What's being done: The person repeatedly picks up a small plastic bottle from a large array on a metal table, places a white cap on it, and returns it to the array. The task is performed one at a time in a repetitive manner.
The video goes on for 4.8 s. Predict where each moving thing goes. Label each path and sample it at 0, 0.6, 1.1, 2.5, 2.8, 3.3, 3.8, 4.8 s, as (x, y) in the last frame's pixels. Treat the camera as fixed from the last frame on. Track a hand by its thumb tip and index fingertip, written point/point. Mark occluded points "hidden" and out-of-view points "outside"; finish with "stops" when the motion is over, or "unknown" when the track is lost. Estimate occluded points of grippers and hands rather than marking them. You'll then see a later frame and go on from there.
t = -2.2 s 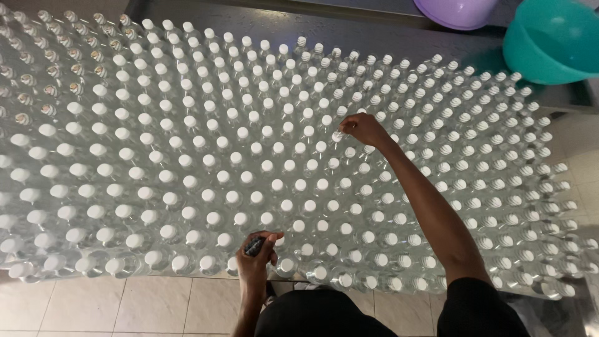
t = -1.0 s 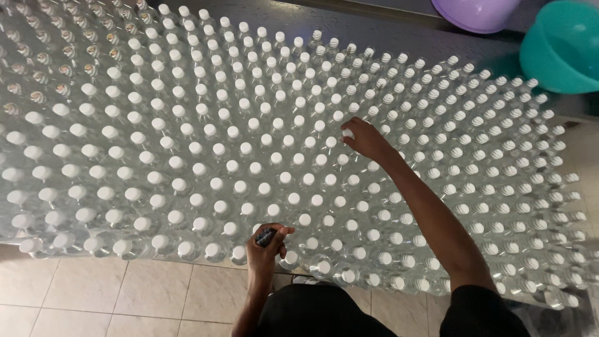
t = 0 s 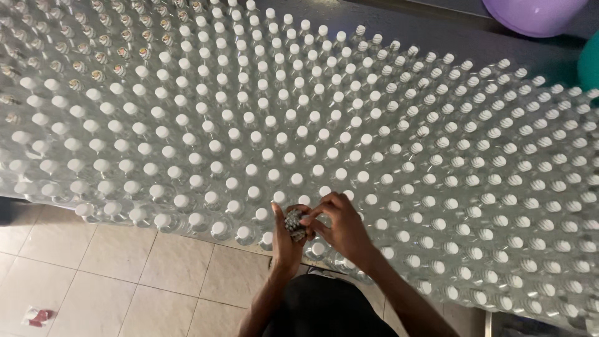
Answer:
bunch of black-and-white printed cap seals: (295, 224) (291, 230) (276, 246) (269, 245) (286, 243) (302, 233) (297, 235) (304, 235)
clear striped cap seal: hidden (303, 220) (291, 239) (296, 242) (309, 246) (324, 236) stops
left hand: (272, 206)/(305, 209) (273, 210)/(304, 223) (290, 243)/(291, 245) (288, 241)/(293, 240) (310, 246)/(309, 241) (326, 243)/(324, 232) (321, 246)/(319, 235) (317, 238)/(317, 233)
right hand: (305, 223)/(310, 219) (306, 221)/(308, 216) (287, 249)/(291, 236) (303, 244)/(304, 234) (313, 246)/(313, 241) (327, 241)/(328, 237) (320, 245)/(322, 240) (329, 239)/(332, 240)

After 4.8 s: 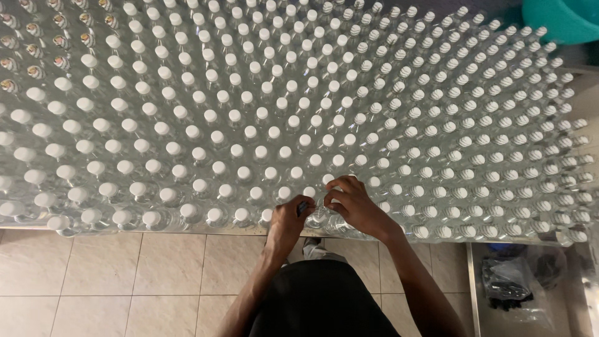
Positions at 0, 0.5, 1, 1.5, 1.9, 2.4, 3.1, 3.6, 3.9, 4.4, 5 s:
bunch of black-and-white printed cap seals: (302, 208) (305, 213) (305, 220) (301, 222) (269, 227) (267, 235) (277, 233) (292, 216) (297, 216) (301, 208) (314, 202)
clear striped cap seal: hidden hidden hidden hidden hidden hidden hidden hidden (310, 201) (324, 201) (334, 194)
left hand: (315, 209)/(315, 204) (311, 214)/(313, 210) (310, 220)/(315, 212) (307, 222)/(311, 212) (281, 224)/(284, 214) (283, 232)/(284, 222) (267, 211)/(288, 216) (269, 198)/(307, 200) (274, 195)/(314, 204) (318, 200)/(321, 204) (332, 198)/(334, 196)
right hand: (328, 207)/(331, 207) (325, 214)/(329, 214) (323, 218)/(322, 215) (319, 223)/(314, 210) (316, 228)/(315, 214) (316, 226)/(316, 211) (311, 229)/(311, 212) (297, 216)/(302, 211) (314, 200)/(314, 195) (326, 205)/(329, 187) (341, 196)/(342, 191)

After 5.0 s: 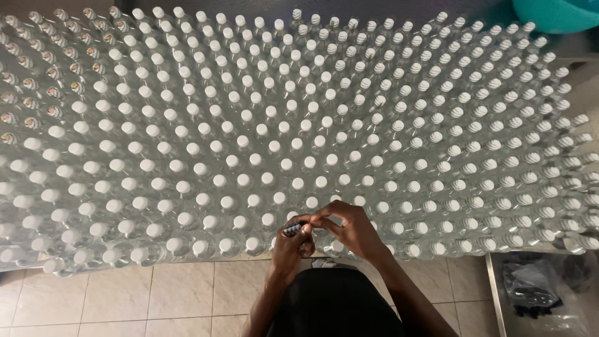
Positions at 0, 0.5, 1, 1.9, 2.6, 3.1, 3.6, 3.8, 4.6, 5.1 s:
bunch of black-and-white printed cap seals: (293, 229) (286, 231) (266, 243) (268, 225) (249, 242) (247, 236) (247, 231) (246, 231) (246, 227) (258, 211)
clear striped cap seal: (310, 221) (310, 227) (294, 245) (305, 205) (317, 33) (312, 42) (312, 43) (313, 43) (311, 45) hidden
left hand: (310, 224)/(313, 221) (305, 228)/(301, 225) (291, 238)/(284, 233) (291, 213)/(289, 207) (264, 223)/(262, 225) (262, 218)/(262, 220) (261, 213)/(261, 216) (261, 214)/(260, 215) (260, 210)/(261, 215) (235, 200)/(263, 194)
right hand: (314, 224)/(314, 219) (313, 230)/(314, 228) (300, 256)/(302, 248) (312, 205)/(310, 202) (316, 30)/(317, 31) (313, 32)/(314, 37) (312, 40)/(311, 44) (314, 40)/(311, 42) (314, 52)/(306, 45) (303, 76)/(296, 62)

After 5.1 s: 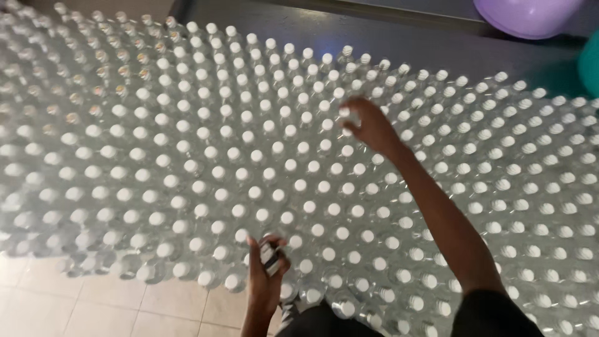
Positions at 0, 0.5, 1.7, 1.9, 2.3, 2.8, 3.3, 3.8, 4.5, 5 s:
bunch of black-and-white printed cap seals: (271, 257) (298, 255) (285, 287) (283, 282) (283, 276) (282, 272) (285, 278) (273, 274) (256, 278) (259, 276)
clear striped cap seal: hidden hidden (303, 279) (301, 277) (305, 280) (309, 284) (315, 278) (366, 197) (371, 95) (365, 100)
left hand: (249, 241)/(278, 239) (277, 238)/(311, 238) (302, 277)/(302, 286) (301, 280)/(301, 284) (304, 279)/(298, 277) (304, 272)/(297, 271) (313, 274)/(303, 274) (295, 265)/(294, 264) (275, 265)/(273, 267) (279, 262)/(281, 265)
right hand: (344, 123)/(340, 107) (301, 261)/(309, 248) (308, 287)/(308, 272) (301, 293)/(302, 274) (304, 291)/(310, 284) (314, 303)/(314, 298) (320, 283)/(318, 279) (368, 194)/(369, 190) (371, 93)/(369, 96) (365, 91)/(364, 94)

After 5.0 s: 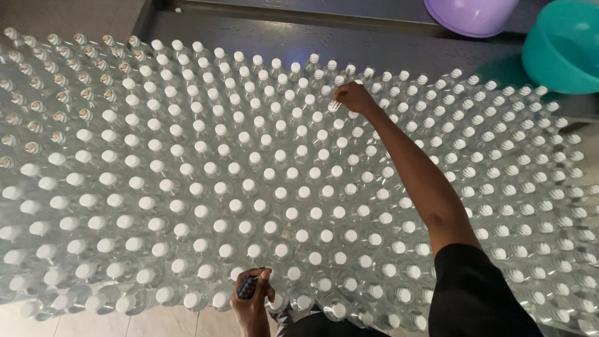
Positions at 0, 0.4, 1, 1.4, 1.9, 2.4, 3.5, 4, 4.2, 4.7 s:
bunch of black-and-white printed cap seals: (247, 287) (247, 287) (245, 290) (245, 289) (244, 291) (244, 290) (252, 286) (262, 298) (261, 300) (264, 322)
left hand: (265, 270)/(268, 273) (265, 271)/(266, 274) (264, 272)/(264, 276) (264, 272)/(263, 277) (262, 275)/(263, 278) (263, 274)/(263, 278) (230, 270)/(255, 266) (242, 278)/(266, 275) (241, 280)/(265, 278) (253, 295)/(277, 300)
right hand: (333, 96)/(332, 99) (330, 102)/(330, 104) (335, 102)/(332, 107) (331, 103)/(330, 106) (329, 102)/(332, 106) (330, 116)/(328, 97) (258, 286)/(261, 271) (265, 296)/(265, 279) (267, 295)/(265, 285) (276, 306)/(273, 289)

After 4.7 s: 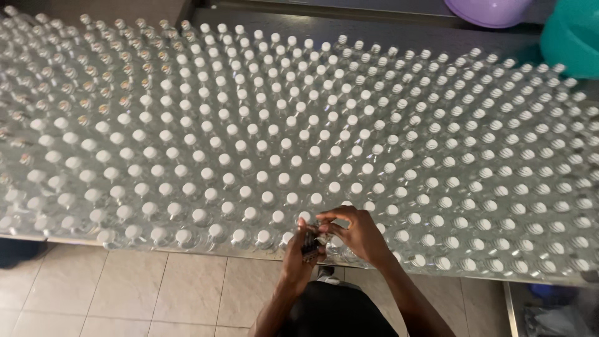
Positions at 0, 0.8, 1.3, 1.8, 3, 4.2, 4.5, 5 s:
bunch of black-and-white printed cap seals: (310, 245) (299, 243) (295, 245) (296, 241) (313, 219) (291, 230) stops
clear striped cap seal: (315, 224) (317, 232) (317, 235) (320, 234) (339, 212) (369, 94) stops
left hand: (300, 221)/(320, 229) (311, 231)/(321, 236) (309, 235)/(319, 239) (317, 237)/(318, 233) (332, 211)/(330, 209) (304, 216)/(302, 213) stops
right hand: (321, 229)/(318, 216) (319, 239)/(318, 227) (321, 236)/(316, 226) (319, 235)/(321, 232) (340, 219)/(340, 216) (368, 88)/(367, 91) (367, 91)/(366, 95) (365, 98)/(367, 91)

